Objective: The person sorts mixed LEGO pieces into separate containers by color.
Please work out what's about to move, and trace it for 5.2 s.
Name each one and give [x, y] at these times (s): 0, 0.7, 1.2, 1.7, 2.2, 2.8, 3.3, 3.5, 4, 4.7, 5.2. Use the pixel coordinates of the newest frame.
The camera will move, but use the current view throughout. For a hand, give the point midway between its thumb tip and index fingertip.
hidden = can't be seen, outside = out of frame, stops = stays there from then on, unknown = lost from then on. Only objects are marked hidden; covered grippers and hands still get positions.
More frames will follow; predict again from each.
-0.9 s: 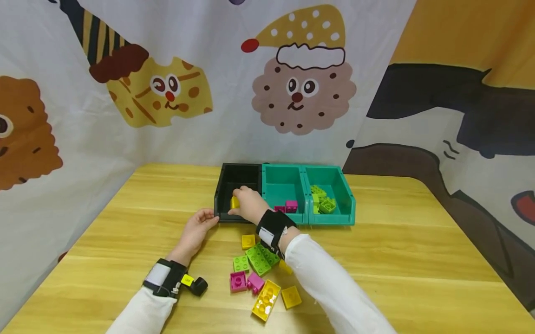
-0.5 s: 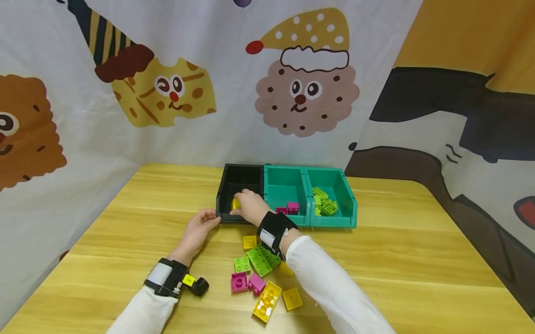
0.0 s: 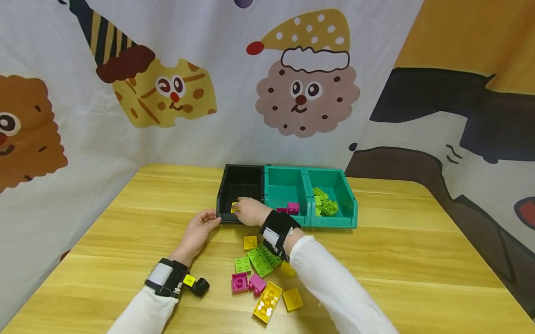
yellow square brick: [288, 269] [288, 269] [288, 269] [288, 269] [288, 269] [289, 264] [288, 264] [287, 264] [288, 266] [288, 263] [282, 247]
right hand: [234, 211] [257, 211] [282, 219] [293, 229] [284, 252] [282, 270] [284, 273] [284, 272] [285, 273] [287, 268] [280, 249]

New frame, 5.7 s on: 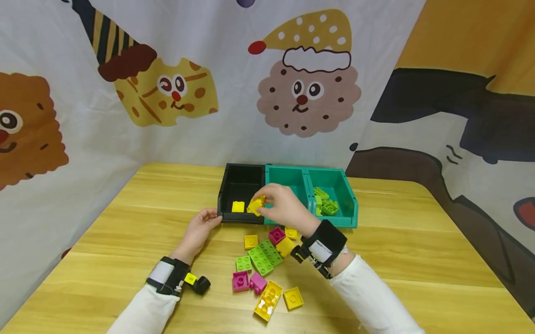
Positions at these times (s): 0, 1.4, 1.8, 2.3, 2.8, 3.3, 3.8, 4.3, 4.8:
yellow square brick: [293, 298] [293, 298] [293, 298] [293, 298] [293, 298] [293, 298] [294, 299] [292, 294] [291, 251]
right hand: [256, 207] [247, 209] [261, 208] [281, 232] [285, 269] [297, 293] [293, 308] [293, 302] [291, 256]

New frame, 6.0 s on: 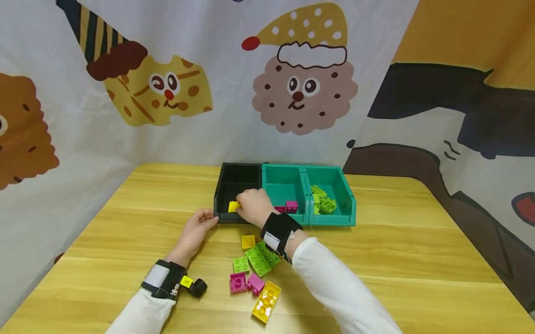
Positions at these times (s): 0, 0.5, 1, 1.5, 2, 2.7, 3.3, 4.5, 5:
yellow square brick: [233, 206] [223, 209] [228, 207] [226, 203] stops
left hand: [218, 216] [218, 217] [218, 216] [218, 217] [218, 217] [218, 217] [218, 216] [257, 292] [256, 289]
right hand: [239, 208] [228, 210] [228, 208] [264, 201] [335, 198] [364, 211] [354, 220] stops

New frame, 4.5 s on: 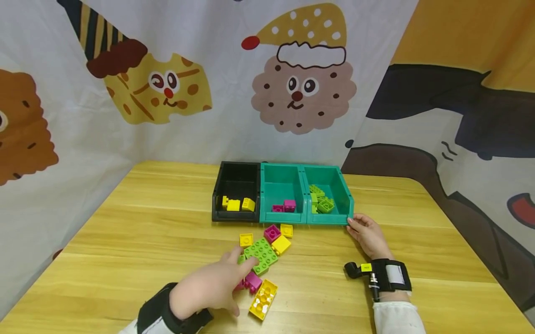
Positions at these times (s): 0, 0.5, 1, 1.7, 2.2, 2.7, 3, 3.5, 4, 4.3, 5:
magenta square brick: [241, 285] hidden hidden hidden hidden hidden [230, 287] [239, 252] [242, 242] [257, 219] [284, 189]
left hand: [254, 290] [254, 287] [254, 284] [242, 278] [229, 295] [228, 296] [229, 292] [246, 260] [251, 241] [265, 221] [289, 193]

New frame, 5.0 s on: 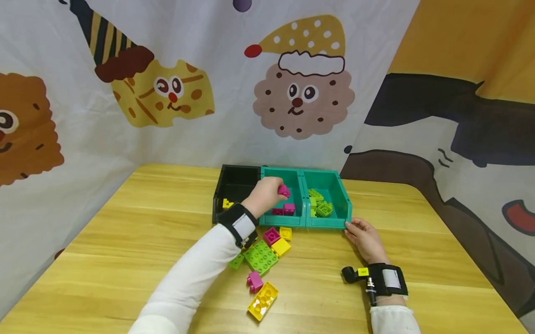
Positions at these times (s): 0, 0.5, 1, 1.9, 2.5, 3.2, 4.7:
magenta square brick: [283, 192] [285, 202] [283, 203] stops
small lime green brick: [237, 263] [237, 263] [237, 263] [237, 263] [237, 263] [237, 255] [234, 237]
left hand: [289, 196] [286, 202] [287, 208] [283, 201] [253, 231] [241, 263] [242, 240]

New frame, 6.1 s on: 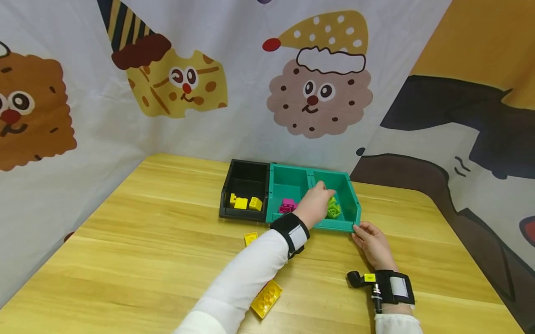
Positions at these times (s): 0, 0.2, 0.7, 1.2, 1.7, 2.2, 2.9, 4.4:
left hand: [335, 196] [339, 202] [339, 212] [339, 219] [340, 218] [348, 223] [330, 256] [265, 248]

